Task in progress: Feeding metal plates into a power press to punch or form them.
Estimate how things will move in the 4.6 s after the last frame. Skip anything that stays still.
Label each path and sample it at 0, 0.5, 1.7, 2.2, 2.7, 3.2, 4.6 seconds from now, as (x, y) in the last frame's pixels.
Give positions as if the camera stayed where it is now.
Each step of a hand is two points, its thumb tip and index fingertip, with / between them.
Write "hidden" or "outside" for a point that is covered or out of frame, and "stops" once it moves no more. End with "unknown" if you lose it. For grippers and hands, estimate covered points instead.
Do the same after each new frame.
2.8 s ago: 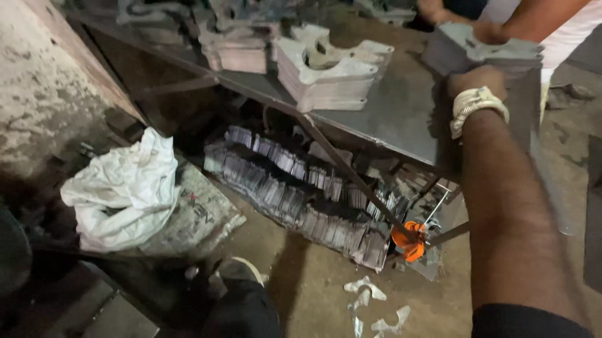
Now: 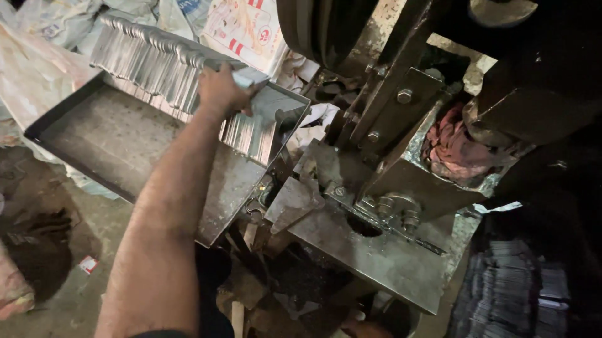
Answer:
bunch of metal plates: (245, 83) (229, 82) (207, 201) (297, 190) (305, 195) (297, 212) (297, 212)
bunch of metal plates: hidden hidden hidden hidden hidden (203, 92) (220, 86)
left hand: (257, 98)/(226, 71) (238, 95)/(212, 77) (219, 210)/(197, 180) (301, 206)/(301, 168) (288, 238)/(303, 214) (212, 140)/(214, 146) (208, 92)/(203, 86)

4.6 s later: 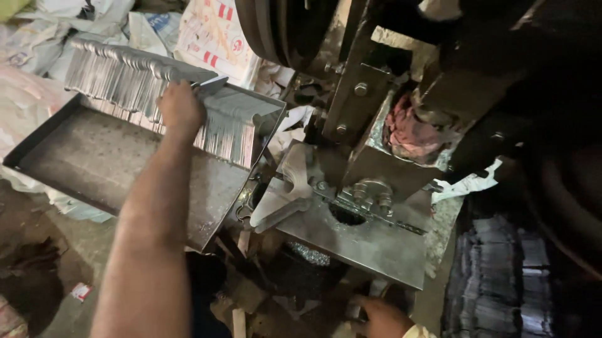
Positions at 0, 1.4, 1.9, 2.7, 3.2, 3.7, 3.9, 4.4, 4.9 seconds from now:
bunch of metal plates: (205, 88) (300, 172) (294, 184) (292, 188) stops
notched flat metal plate: hidden hidden hidden (356, 249) (351, 237) (350, 232) (348, 235) (334, 239) (353, 236)
left hand: (195, 96)/(189, 91) (311, 190)/(306, 148) (285, 204)/(281, 183) (329, 258)/(333, 245) (329, 264)/(346, 245) (336, 264)/(347, 243) (339, 264)/(347, 244) (300, 216)/(304, 194) (288, 204)/(289, 183)
right hand: (355, 329)/(353, 297) outside/(360, 311) outside/(360, 317) outside/(351, 324) outside (354, 279)/(360, 265) (364, 272)/(361, 239) (351, 253)/(350, 256) (361, 225)/(353, 230)

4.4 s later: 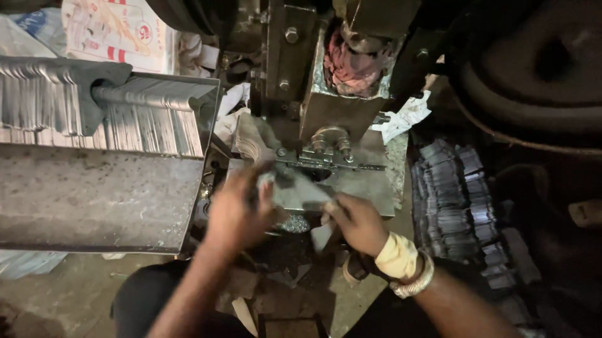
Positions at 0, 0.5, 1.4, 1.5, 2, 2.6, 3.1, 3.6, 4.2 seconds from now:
notched flat metal plate: (309, 192) (324, 191) (377, 180) (375, 172) (371, 161) (371, 161) (371, 161) (371, 161) hidden
notched flat metal plate: hidden hidden (330, 189) (331, 188) (329, 188) (317, 196) (325, 194) (323, 201) (370, 177)
notched flat metal plate: hidden hidden hidden hidden hidden hidden hidden (314, 180) (332, 188)
left hand: (270, 184)/(268, 163) (255, 179)/(250, 158) (319, 223)/(322, 202) (319, 221)/(321, 200) (319, 220)/(320, 200) (287, 204)/(284, 182) (250, 177)/(251, 158) (297, 234)/(300, 222) (318, 224)/(324, 203)
right hand: (327, 207)/(327, 210) (329, 181)/(323, 189) (384, 173)/(387, 174) (378, 168)/(382, 168) (353, 178)/(351, 165) (333, 218)/(327, 215) (328, 180)/(320, 187) (334, 181)/(328, 188) (374, 160)/(378, 161)

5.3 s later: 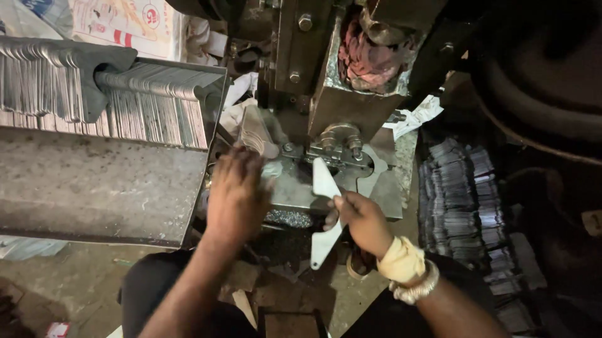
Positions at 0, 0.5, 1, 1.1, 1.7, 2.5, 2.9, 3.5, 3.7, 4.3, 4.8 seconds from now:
notched flat metal plate: (332, 208) (326, 195) (331, 202) (354, 204) (374, 175) (379, 167) (379, 167) (379, 167) (379, 167) hidden hidden
notched flat metal plate: hidden hidden (311, 179) (336, 185) (345, 183) (304, 221) (323, 191) (329, 198) (352, 210) (387, 178) (386, 162)
notched flat metal plate: hidden hidden hidden hidden hidden hidden hidden hidden (283, 176) (339, 190) (338, 190)
left hand: (275, 190)/(265, 158) (256, 173)/(253, 154) (312, 229)/(321, 208) (312, 225)/(323, 209) (313, 235)/(326, 212) (293, 206)/(289, 183) (256, 178)/(252, 156) (248, 182)/(252, 160) (275, 207)/(281, 191) (323, 222)/(327, 205) (323, 223)/(328, 205)
right hand: (337, 201)/(330, 207) (331, 178)/(327, 187) (346, 193)/(341, 194) (363, 195)/(359, 194) (380, 158)/(387, 156) (338, 223)/(331, 211) (336, 175)/(329, 181) (335, 182)/(329, 185) (356, 198)/(351, 199) (393, 170)/(396, 170) (375, 178)/(374, 163)

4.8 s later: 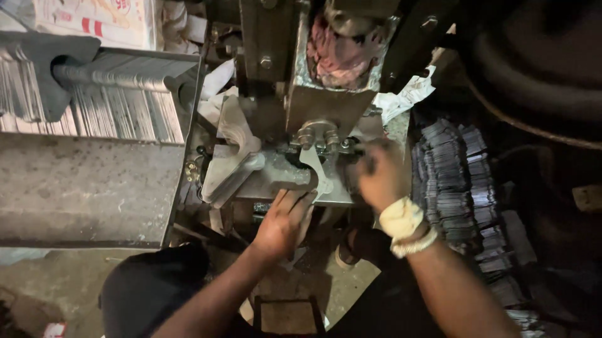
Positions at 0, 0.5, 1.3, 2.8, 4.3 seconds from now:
notched flat metal plate: (322, 178) (320, 200) (317, 185) (367, 155) hidden
notched flat metal plate: hidden hidden (282, 168) (315, 172) (373, 184)
left hand: (310, 212)/(314, 194) (258, 180)/(249, 160) (267, 200)/(274, 183) (308, 222)/(310, 204) (303, 222)/(312, 203)
right hand: (362, 164)/(361, 148) (325, 193)/(317, 197) (322, 169)/(316, 178) (320, 212)/(309, 192) (381, 180)/(384, 178)

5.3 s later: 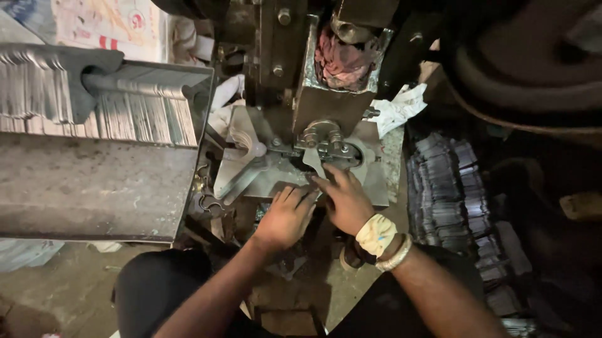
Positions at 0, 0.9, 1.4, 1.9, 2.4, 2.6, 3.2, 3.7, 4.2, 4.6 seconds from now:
notched flat metal plate: (318, 172) (318, 182) (324, 192) (367, 164) (369, 150) (369, 150) (369, 150) (369, 150) (369, 150) hidden
notched flat metal plate: hidden hidden (291, 175) (323, 177) (324, 175) (321, 169) (320, 184) (316, 185) (359, 184) (362, 166)
notched flat metal plate: hidden hidden hidden hidden hidden hidden hidden (261, 143) (320, 177) (321, 176)
left hand: (311, 211)/(314, 193) (235, 169)/(243, 147) (299, 215)/(308, 197) (313, 211)/(318, 192) (314, 208)/(317, 189) (319, 212)/(318, 195) (245, 168)/(243, 150) (252, 180)/(259, 156) (308, 207)/(312, 190) (307, 215)/(317, 194)
right hand: (329, 203)/(314, 177) (324, 171)/(318, 179) (335, 185)/(331, 187) (377, 148)/(380, 148) (353, 175)/(352, 158) (326, 204)/(315, 178) (323, 168)/(315, 175) (322, 168)/(315, 176) (367, 179)/(365, 178) (370, 144)/(373, 146)

